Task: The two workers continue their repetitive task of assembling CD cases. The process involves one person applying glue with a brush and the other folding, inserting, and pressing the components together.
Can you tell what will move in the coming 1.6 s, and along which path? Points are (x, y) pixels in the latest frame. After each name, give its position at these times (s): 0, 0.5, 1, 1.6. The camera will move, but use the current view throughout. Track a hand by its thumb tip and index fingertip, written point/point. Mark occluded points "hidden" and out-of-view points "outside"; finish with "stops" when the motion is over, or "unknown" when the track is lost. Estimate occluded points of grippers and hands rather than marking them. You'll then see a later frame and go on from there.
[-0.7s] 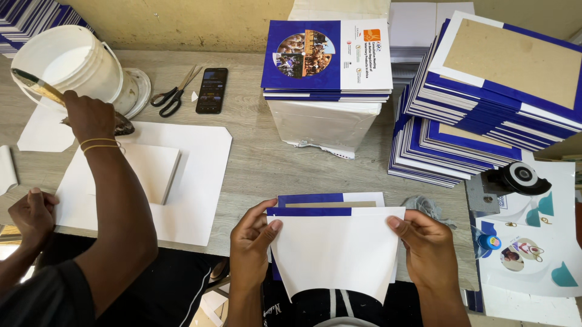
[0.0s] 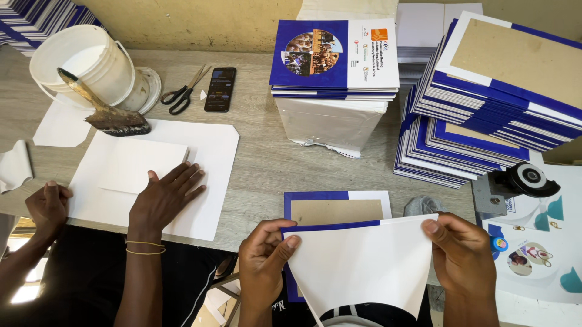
white paper sheet with blue edge strip: (360, 265) (354, 276) (350, 281) (356, 280)
left hand: (297, 241)/(296, 232) (278, 244)/(283, 238) (276, 249)/(279, 241) (280, 250)/(285, 245)
right hand: (429, 227)/(432, 246) (429, 245)/(431, 263) (426, 249)/(431, 270) (429, 240)/(435, 263)

